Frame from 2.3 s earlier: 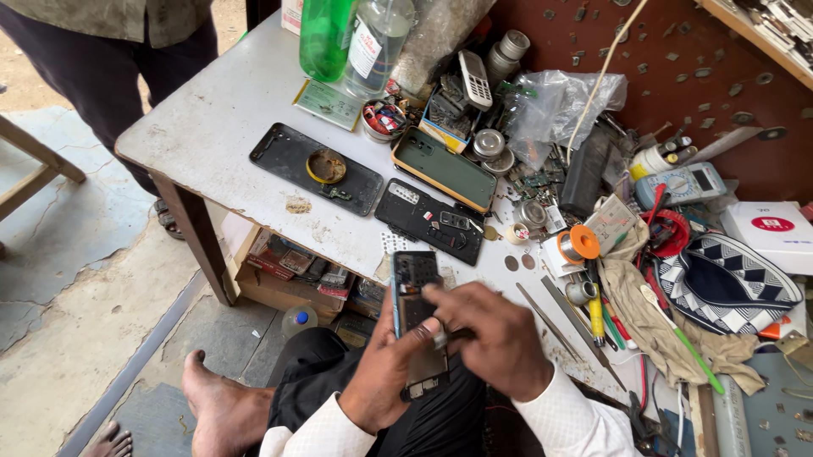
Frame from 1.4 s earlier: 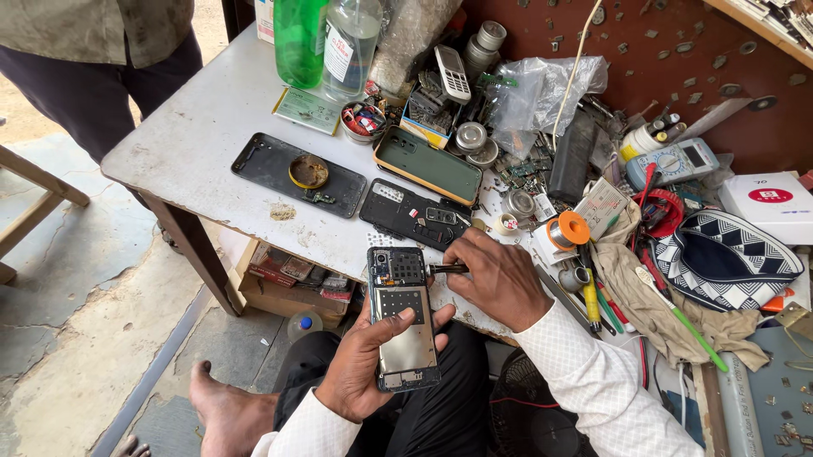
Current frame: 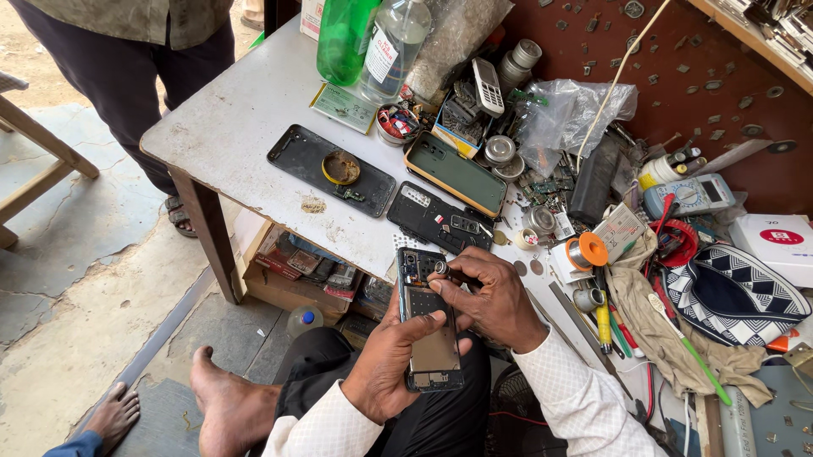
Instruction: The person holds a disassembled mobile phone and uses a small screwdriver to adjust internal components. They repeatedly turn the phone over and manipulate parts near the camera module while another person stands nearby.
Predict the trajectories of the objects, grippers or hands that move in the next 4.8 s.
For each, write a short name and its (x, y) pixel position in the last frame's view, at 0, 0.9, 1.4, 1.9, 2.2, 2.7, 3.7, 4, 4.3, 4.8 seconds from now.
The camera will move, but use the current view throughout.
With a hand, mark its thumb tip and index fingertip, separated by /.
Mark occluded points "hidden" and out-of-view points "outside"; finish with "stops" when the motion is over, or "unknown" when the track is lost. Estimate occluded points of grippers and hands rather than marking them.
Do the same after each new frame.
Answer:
small precision screwdriver: (447, 273) (453, 288) (477, 240) (475, 249) (475, 250) (476, 250) (464, 278) (467, 280) (468, 276) (463, 271)
right hand: (437, 284)/(435, 275) (441, 295)/(435, 276) (468, 266)/(461, 253) (465, 259)/(522, 210) (459, 260)/(506, 208) (460, 261)/(506, 210) (450, 289)/(486, 259) (452, 290)/(492, 259) (452, 288)/(494, 256) (448, 285)/(487, 246)

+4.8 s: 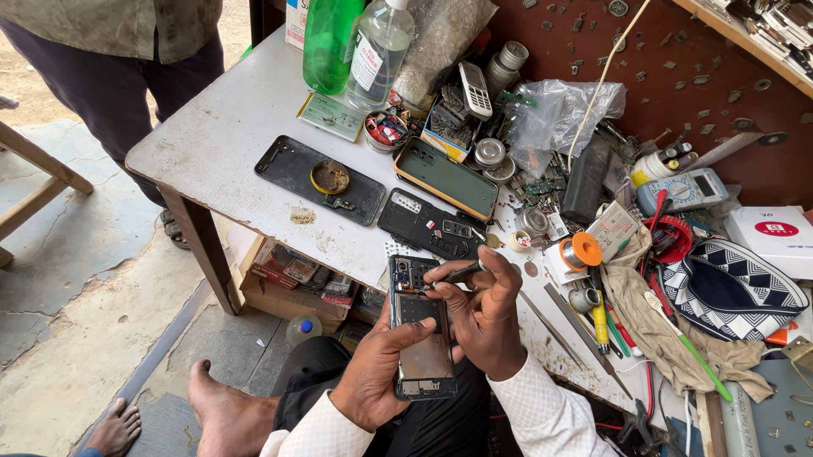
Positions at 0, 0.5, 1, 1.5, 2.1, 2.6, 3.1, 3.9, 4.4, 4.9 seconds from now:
disassembled smartphone: (420, 328) (421, 327) (418, 326) (417, 324) (413, 326) (402, 330) stops
small precision screwdriver: (457, 275) (458, 267) (452, 266) (445, 269) (622, 238) (504, 236) (480, 234) (495, 268) (507, 252) (483, 235)
left hand: (429, 324)/(423, 282) (427, 327)/(418, 283) (425, 324)/(420, 284) (424, 320)/(422, 284) (422, 327)/(421, 280) (411, 327)/(412, 278) stops
right hand: (443, 290)/(480, 249) (436, 281)/(476, 237) (435, 284)/(468, 238) (427, 290)/(468, 245) (575, 249)/(682, 207) (495, 248)/(500, 231) (473, 245)/(480, 232) (485, 276)/(487, 267) (500, 265)/(501, 256) (473, 245)/(485, 231)

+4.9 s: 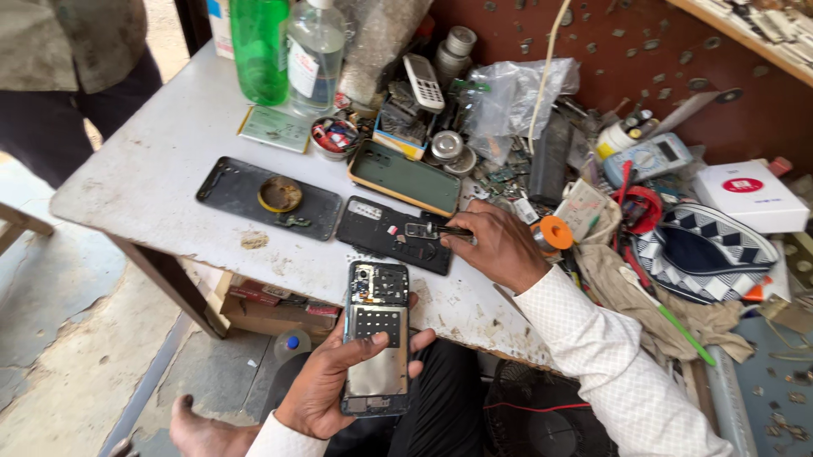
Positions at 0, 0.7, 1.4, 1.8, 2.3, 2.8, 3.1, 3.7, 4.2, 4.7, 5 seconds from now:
disassembled smartphone: (377, 338) (377, 336) (379, 331) (380, 326) (379, 329) (379, 329) (379, 329) (382, 329) (382, 329) (390, 356) (389, 357)
small precision screwdriver: (453, 231) (443, 228) (397, 234) (383, 236) (379, 241) (384, 231) (379, 235) (384, 231) (378, 237) (446, 219) (431, 253)
left hand: (382, 335)/(393, 292) (382, 339)/(390, 290) (384, 331)/(371, 263) (385, 327)/(369, 264) (387, 327)/(373, 262) (387, 328)/(372, 261) (387, 328)/(372, 261) (389, 326)/(374, 263) (389, 327)/(376, 265) (396, 356)/(385, 286) (398, 354)/(395, 286)
right hand: (445, 243)/(456, 227) (436, 251)/(439, 249) (380, 247)/(381, 250) (369, 258)/(371, 248) (371, 258)/(372, 242) (372, 256)/(377, 247) (367, 253)/(377, 240) (370, 255)/(376, 249) (368, 252)/(377, 243) (434, 246)/(429, 217) (416, 269)/(466, 214)

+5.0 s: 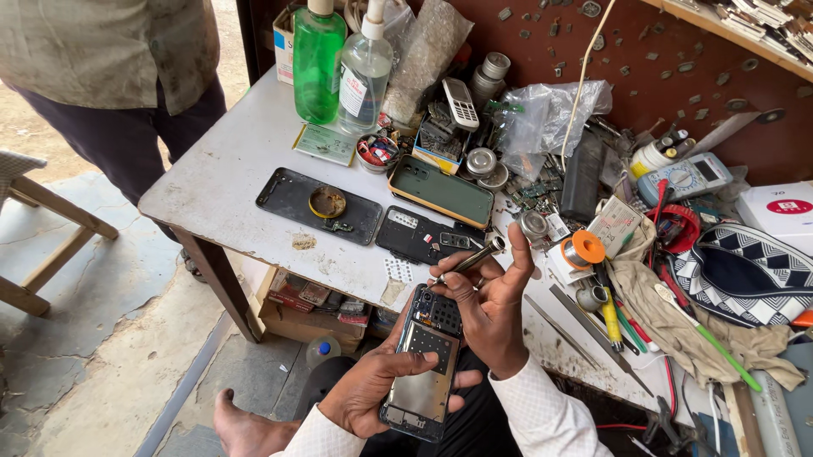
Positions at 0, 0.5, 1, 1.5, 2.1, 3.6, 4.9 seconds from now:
small precision screwdriver: (466, 263) (460, 261) (444, 264) (446, 267) (441, 259) (525, 233) (489, 235)
left hand: (433, 358)/(429, 295) (433, 355)/(427, 296) (434, 354)/(429, 292) (432, 357)/(428, 291) (430, 354)/(426, 289) (415, 357)/(418, 298) (421, 357)/(420, 286)
right hand: (452, 278)/(501, 227) (445, 276)/(483, 226) (429, 283)/(460, 237) (426, 282)/(464, 236) (425, 278)/(455, 230) (526, 255)/(516, 240) (484, 244)/(489, 245)

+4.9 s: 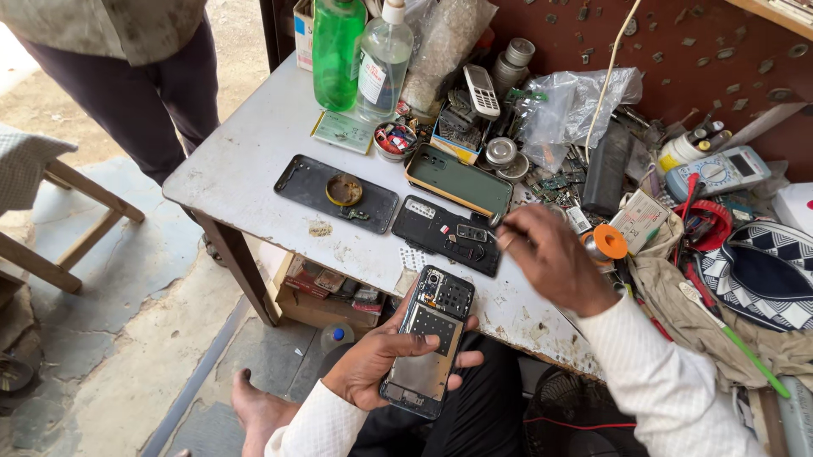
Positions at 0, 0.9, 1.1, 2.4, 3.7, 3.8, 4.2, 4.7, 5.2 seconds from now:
disassembled smartphone: (428, 341) (430, 345) (438, 311) (430, 339) (426, 338) stops
small precision screwdriver: (506, 226) (431, 286) (435, 280) (471, 235) (453, 260) (453, 264) (445, 270) (447, 264) (508, 236)
left hand: (434, 343)/(435, 275) (441, 333)/(435, 282) (439, 316)/(454, 316) (435, 338)/(439, 273) (437, 337)/(437, 273) (437, 337)/(438, 275) (438, 337)/(440, 279) (433, 339)/(438, 287) (433, 344)/(439, 285)
right hand: (499, 235)/(504, 236) (438, 285)/(429, 275) (439, 282)/(428, 274) (463, 258)/(457, 236) (437, 276)/(464, 229) (431, 275)/(464, 232) (422, 286)/(461, 241) (436, 272)/(463, 224) (496, 250)/(502, 234)

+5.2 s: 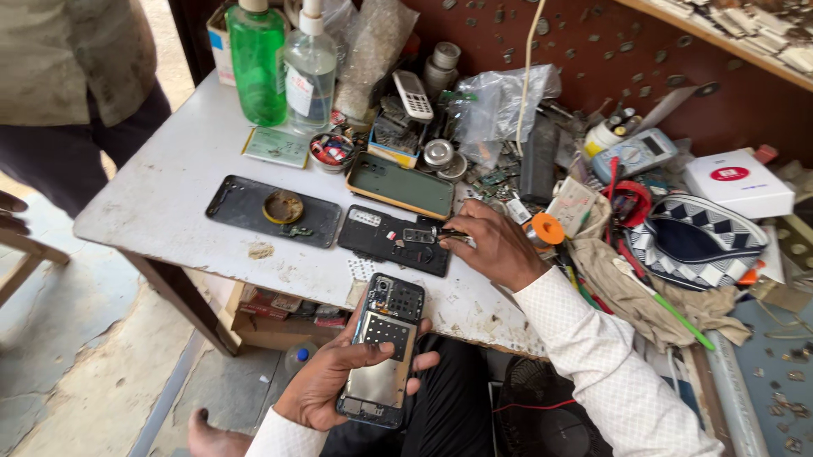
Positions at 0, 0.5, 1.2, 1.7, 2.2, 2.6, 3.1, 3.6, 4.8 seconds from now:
small precision screwdriver: (453, 234) (443, 238) (445, 270) (417, 292) (405, 294) (402, 295) (406, 295) (436, 257) (407, 270)
right hand: (444, 248)/(448, 233) (446, 248)/(449, 234) (429, 286)/(432, 281) (400, 303)/(393, 294) (402, 306)/(388, 290) (400, 308)/(386, 289) (409, 304)/(388, 290) (416, 278)/(427, 241) (384, 296)/(420, 238)

